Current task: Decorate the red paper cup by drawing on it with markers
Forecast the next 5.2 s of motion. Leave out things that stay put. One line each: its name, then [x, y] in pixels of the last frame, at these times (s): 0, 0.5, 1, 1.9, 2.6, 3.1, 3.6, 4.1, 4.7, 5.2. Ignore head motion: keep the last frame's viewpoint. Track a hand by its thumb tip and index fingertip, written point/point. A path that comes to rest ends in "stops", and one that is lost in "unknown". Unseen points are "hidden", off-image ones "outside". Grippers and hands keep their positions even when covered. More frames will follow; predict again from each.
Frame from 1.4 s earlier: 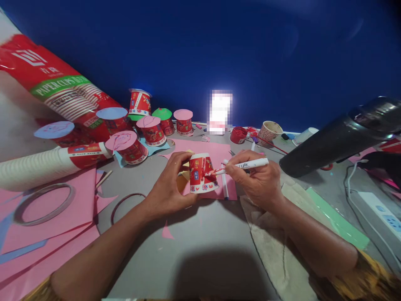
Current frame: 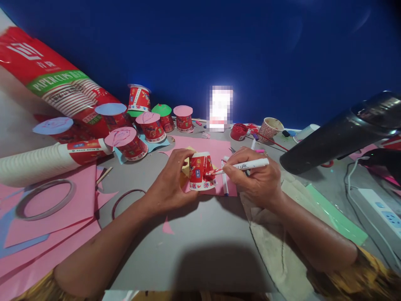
red patterned paper cup: [202, 171] [200, 171] [202, 172] [206, 174] [206, 171] [205, 172] [205, 174] [206, 174] [205, 174] [192, 158]
white marker with red tip: [241, 166] [237, 170] [238, 166] [249, 151] [249, 148] [242, 148] [240, 149] [242, 146] [243, 144] [241, 148]
left hand: [201, 186]/[199, 156] [203, 186]/[199, 157] [205, 187]/[200, 157] [201, 190]/[201, 155] [201, 190]/[200, 155] [197, 187]/[198, 154] [194, 189]/[199, 154] [196, 189]/[201, 155] [199, 190]/[199, 155] [193, 172]/[181, 143]
right hand: [225, 166]/[227, 174] [223, 168]/[225, 175] [225, 164]/[228, 171] [237, 145]/[237, 154] [240, 144]/[238, 152] [240, 141]/[236, 150] [235, 142]/[233, 151] [234, 144]/[234, 151] [237, 140]/[237, 146] [236, 147]/[232, 145]

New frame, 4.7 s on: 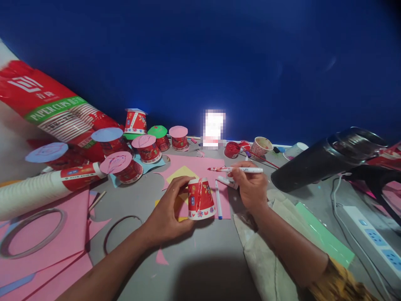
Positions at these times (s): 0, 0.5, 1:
red patterned paper cup: [200, 199] [187, 183] [176, 173]
left hand: [194, 216]/[195, 180] [188, 197]/[177, 167] [162, 170]/[184, 174]
right hand: [230, 167]/[230, 170] [229, 171]/[226, 168] [226, 176]/[219, 171]

